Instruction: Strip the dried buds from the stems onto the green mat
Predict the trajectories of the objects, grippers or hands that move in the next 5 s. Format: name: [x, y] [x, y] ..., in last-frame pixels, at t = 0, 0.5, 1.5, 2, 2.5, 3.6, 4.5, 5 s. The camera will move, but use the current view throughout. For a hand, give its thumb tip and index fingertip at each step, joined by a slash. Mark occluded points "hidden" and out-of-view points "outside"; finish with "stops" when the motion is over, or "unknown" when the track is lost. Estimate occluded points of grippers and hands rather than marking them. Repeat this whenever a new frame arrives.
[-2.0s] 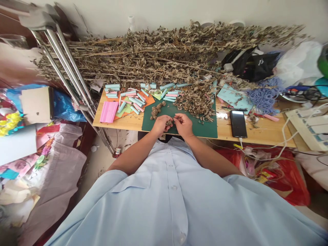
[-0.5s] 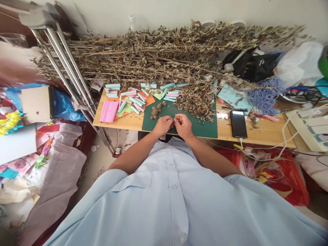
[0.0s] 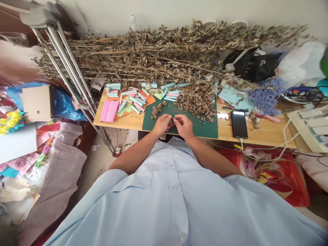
left hand: [172, 116]/[172, 119] [171, 120]/[172, 117] [172, 119]/[169, 119] [173, 122]/[170, 120] stops
right hand: [175, 120]/[175, 117] [173, 122]/[172, 121] [173, 121]/[172, 120] [173, 121]/[174, 117] [172, 121]/[173, 118] [172, 120]/[173, 115] [174, 118]/[172, 117] [173, 123]/[170, 125]

